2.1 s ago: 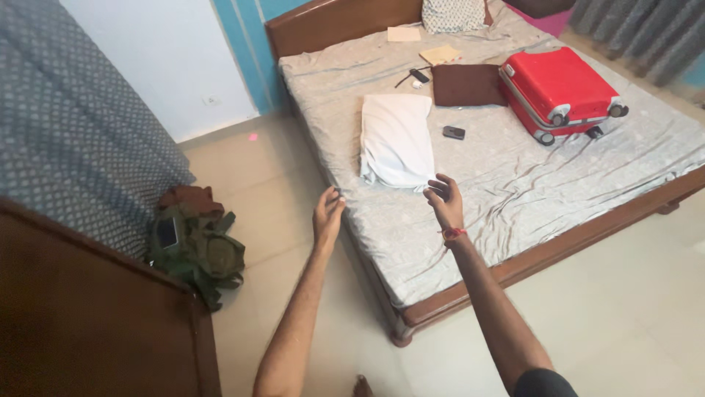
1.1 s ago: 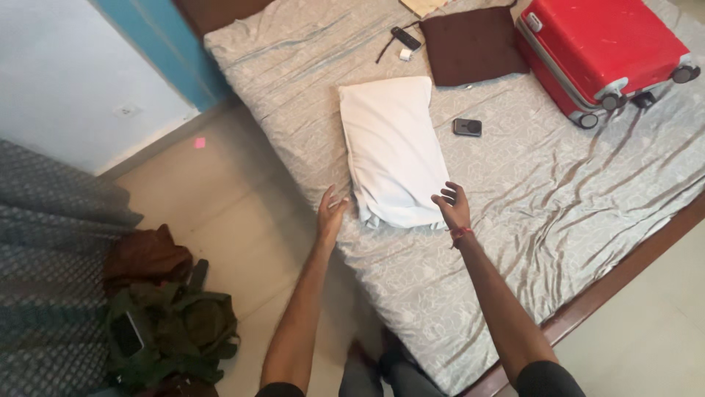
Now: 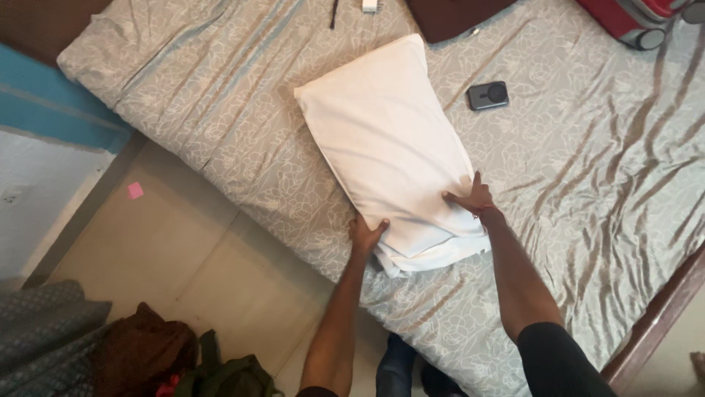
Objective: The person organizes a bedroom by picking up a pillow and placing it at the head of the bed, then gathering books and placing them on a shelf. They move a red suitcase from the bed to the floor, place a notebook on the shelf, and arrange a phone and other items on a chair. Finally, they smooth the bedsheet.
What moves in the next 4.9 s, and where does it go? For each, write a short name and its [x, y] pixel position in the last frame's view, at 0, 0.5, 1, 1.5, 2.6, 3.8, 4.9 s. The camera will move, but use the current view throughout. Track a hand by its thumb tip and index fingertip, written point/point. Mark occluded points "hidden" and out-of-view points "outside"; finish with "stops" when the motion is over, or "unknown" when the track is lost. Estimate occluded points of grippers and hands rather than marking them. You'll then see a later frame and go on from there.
white pillow: [391, 154] [395, 163] [399, 281] [271, 232] outside outside outside
left hand: [389, 225]/[359, 209] [396, 195]/[381, 180] [359, 223]/[356, 197] [236, 177]/[217, 120] [46, 34]/outside outside outside
right hand: [445, 199]/[481, 177] [445, 206]/[459, 204] [436, 233]/[417, 236] [350, 194]/[352, 181] [174, 68]/[193, 55] outside [314, 42]/[350, 37]

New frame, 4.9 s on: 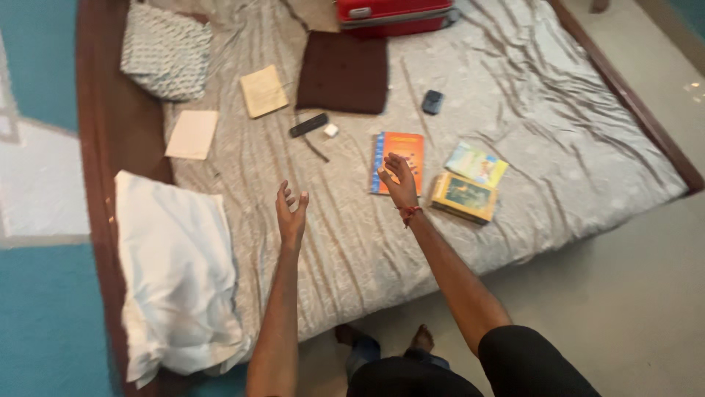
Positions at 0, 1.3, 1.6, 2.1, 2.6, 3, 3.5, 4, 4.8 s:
thick yellow book: [464, 197] [464, 197] [464, 197] [464, 197] [464, 197] [464, 197] [434, 212] [436, 207] [399, 189]
left hand: [306, 194]/[285, 182] [461, 141]/[449, 128] [461, 149]/[447, 136] [437, 176]/[421, 166] [433, 204]/[418, 197] [437, 221]/[421, 219] [436, 220]/[415, 221] [439, 215]/[431, 218] [389, 183]/[376, 183]
right hand: [379, 171]/[389, 155] [529, 152]/[545, 138] [528, 151]/[541, 135] [499, 161]/[506, 141] [478, 185]/[483, 166] [460, 200]/[462, 184] [444, 209]/[444, 191] [438, 209]/[439, 196] [409, 197]/[406, 192]

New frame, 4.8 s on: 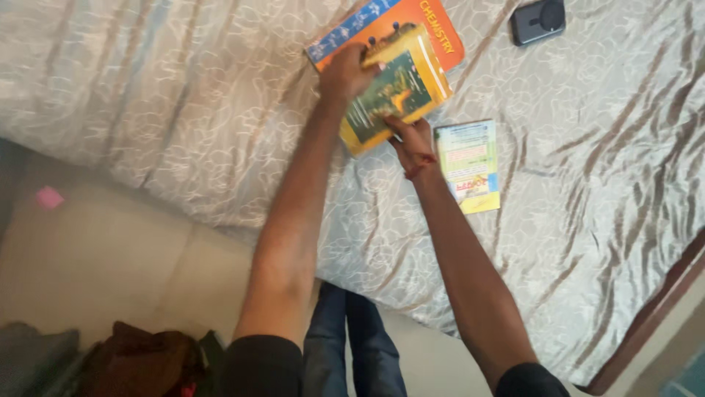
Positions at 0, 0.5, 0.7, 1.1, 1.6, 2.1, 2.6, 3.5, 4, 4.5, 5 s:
thick yellow book: [391, 90] [385, 71] [382, 77] [414, 110] [492, 204] [515, 249] hidden hidden hidden hidden outside
orange chemistry book: [386, 28] [386, 28] [412, 50] [420, 52] [461, 117] [483, 148] outside hidden hidden hidden hidden
left hand: [385, 65]/[367, 48] [361, 59]/[336, 33] [363, 66]/[323, 37] [369, 105]/[332, 91] [423, 165]/[414, 153] [433, 188]/[422, 168] [376, 240]/[366, 216] outside outside outside outside
right hand: [391, 116]/[396, 104] [368, 103]/[389, 96] [376, 106]/[406, 98] [400, 121]/[406, 110] [452, 157]/[461, 141] [466, 173]/[475, 159] [426, 210]/[437, 177] outside outside outside outside

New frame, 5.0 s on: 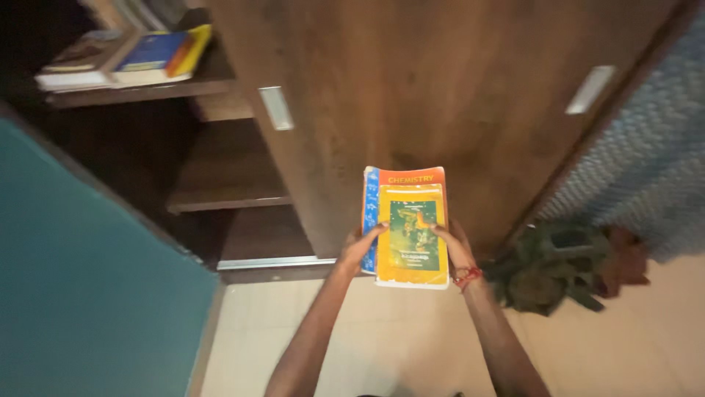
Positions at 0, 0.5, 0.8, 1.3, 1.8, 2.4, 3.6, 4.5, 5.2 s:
thick yellow book: [412, 235] [284, 181] [219, 141] [165, 58] [187, 38] [208, 44] hidden hidden hidden
orange chemistry book: [405, 179] [269, 126] [205, 85] [156, 6] [223, 41] [174, 65] hidden hidden hidden
left hand: [385, 226]/[385, 223] [251, 176]/[256, 175] [182, 133]/[191, 136] [132, 50]/[147, 56] [150, 21]/[163, 30] [181, 31]/[170, 43] [395, 190]/[411, 170] outside unknown
right hand: [434, 226]/[434, 216] [308, 171]/[311, 161] [236, 130]/[246, 119] [173, 40]/[183, 40] [205, 20]/[245, 37] [224, 20]/[251, 48] [471, 254]/[491, 253] outside unknown

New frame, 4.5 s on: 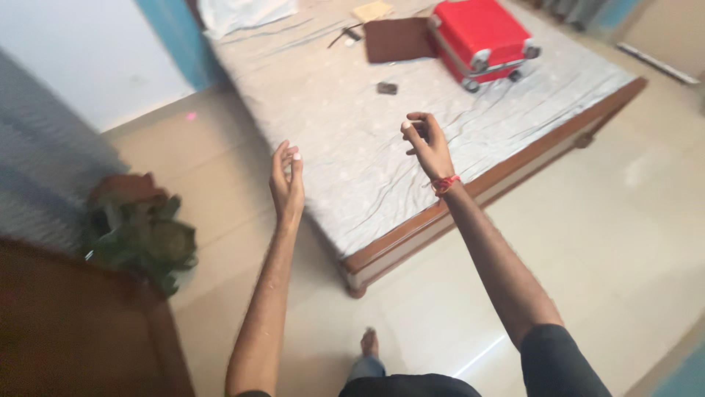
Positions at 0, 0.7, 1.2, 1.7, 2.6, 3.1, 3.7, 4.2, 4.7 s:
left hand: [297, 157]/[288, 144] [406, 93]/[399, 83] [485, 60]/[476, 55] [513, 38]/[503, 37] [571, 7]/[560, 7] outside outside outside outside
right hand: [404, 128]/[407, 120] [512, 86]/[519, 80] [583, 47]/[588, 42] [603, 34]/[606, 32] outside outside outside outside outside

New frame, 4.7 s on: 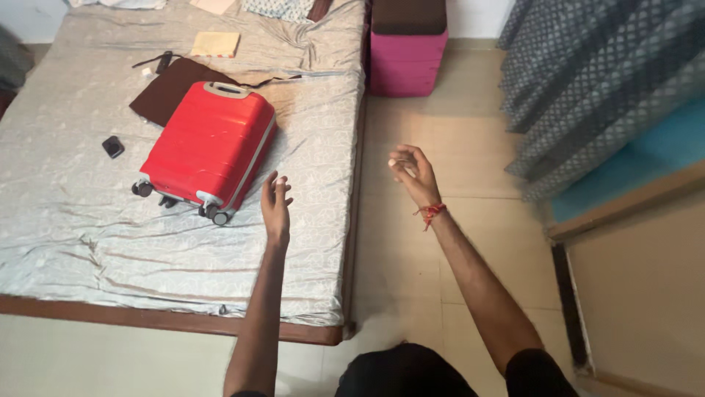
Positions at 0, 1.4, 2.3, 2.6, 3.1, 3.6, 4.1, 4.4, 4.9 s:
left hand: [282, 182]/[278, 172] [209, 159]/[204, 154] [174, 147]/[162, 151] [186, 142]/[174, 149] [203, 153]/[194, 161] [197, 170]/[187, 179] [189, 289]/[175, 305] [158, 385]/outside outside
right hand: [395, 164]/[402, 149] [305, 103]/[303, 86] [250, 54]/[245, 42] [256, 51]/[252, 42] [263, 60]/[260, 54] [244, 68]/[240, 64] [188, 132]/[174, 126] [145, 200]/[127, 193] [27, 283]/[8, 272]

